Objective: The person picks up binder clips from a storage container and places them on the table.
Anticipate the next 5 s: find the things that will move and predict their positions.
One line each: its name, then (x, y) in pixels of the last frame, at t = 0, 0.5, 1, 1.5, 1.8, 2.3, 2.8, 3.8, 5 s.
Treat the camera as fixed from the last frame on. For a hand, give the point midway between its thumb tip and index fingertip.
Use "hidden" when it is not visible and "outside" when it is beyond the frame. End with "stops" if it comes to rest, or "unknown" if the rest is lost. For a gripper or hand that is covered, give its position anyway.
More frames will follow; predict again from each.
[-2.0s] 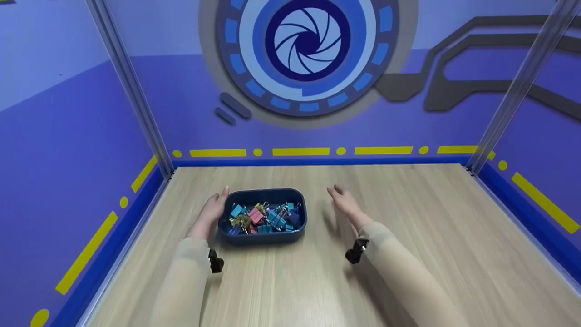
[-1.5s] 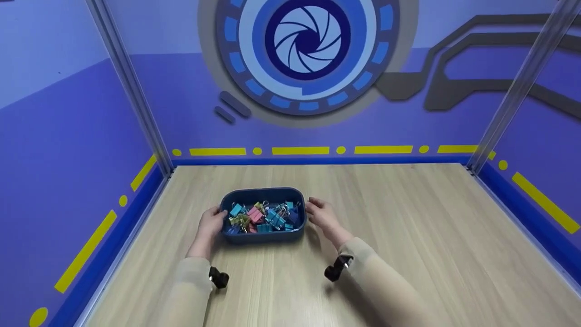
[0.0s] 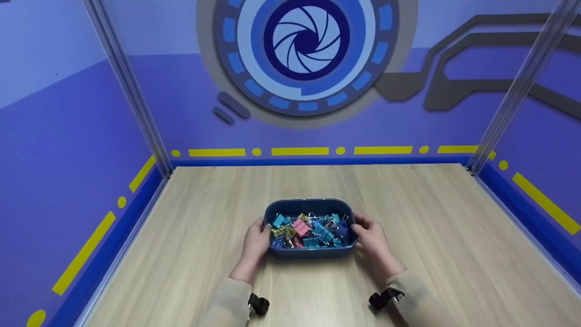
teal binder clip: (322, 233) (322, 233) (322, 233) (322, 233) (322, 233) (322, 233) (322, 233) (324, 233) (360, 209)
right hand: (355, 223) (357, 223) (357, 223) (356, 224) (357, 224) (363, 210) (341, 218) (335, 224) (378, 202)

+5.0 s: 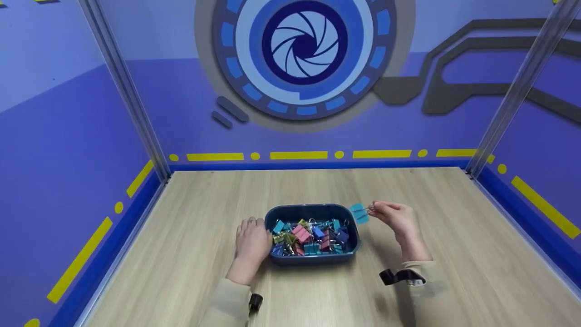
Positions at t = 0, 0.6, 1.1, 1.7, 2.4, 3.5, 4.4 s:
teal binder clip: (360, 213) (374, 221) (367, 225) stops
right hand: (377, 207) (391, 215) (382, 219) (391, 213) (387, 197) (327, 207) (315, 221)

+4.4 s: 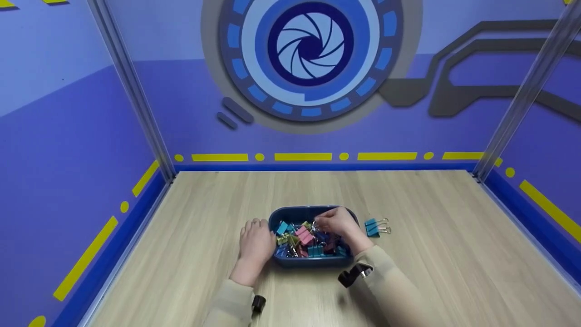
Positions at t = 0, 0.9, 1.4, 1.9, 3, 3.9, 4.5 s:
pink binder clip: (304, 235) (306, 237) (306, 232) (305, 226) (375, 208) (410, 224) (400, 230)
right hand: (319, 223) (318, 228) (320, 222) (322, 217) (393, 204) (426, 219) (415, 223)

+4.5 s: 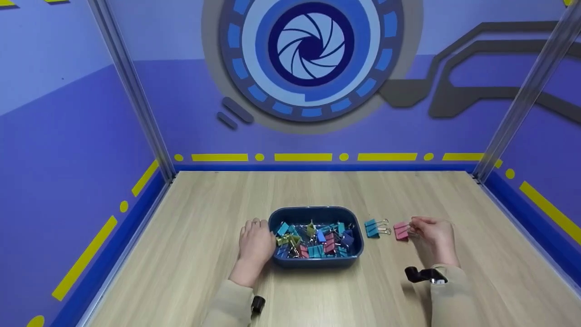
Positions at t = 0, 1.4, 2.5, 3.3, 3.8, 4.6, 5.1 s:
teal binder clip: (315, 251) (315, 251) (315, 251) (315, 251) (316, 252) (322, 248) (332, 230)
right hand: (415, 224) (422, 206) (353, 213) (323, 238) (324, 247) (326, 234) (339, 217)

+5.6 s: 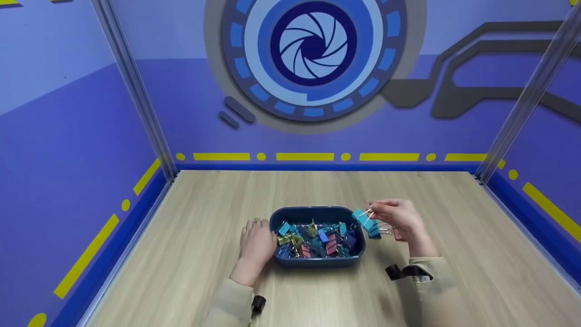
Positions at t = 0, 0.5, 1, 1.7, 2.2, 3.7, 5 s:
teal binder clip: (364, 220) (399, 213) (428, 219) (425, 231) (425, 232) hidden (425, 232)
right hand: (374, 208) (414, 205) (445, 215) (439, 227) (435, 228) (402, 200) (324, 230)

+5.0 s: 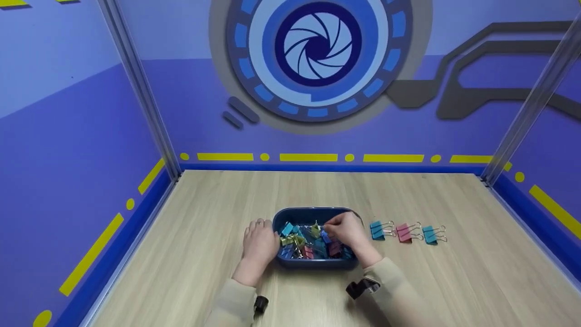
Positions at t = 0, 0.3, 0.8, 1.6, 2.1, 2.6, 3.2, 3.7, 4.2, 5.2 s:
blue binder clip: (325, 236) (323, 236) (320, 237) (327, 225) (359, 218) (403, 216) (446, 223) (457, 236) (452, 240) hidden
right hand: (327, 231) (323, 233) (327, 234) (339, 216) (374, 210) (420, 210) (463, 222) (474, 235) (470, 239) unknown

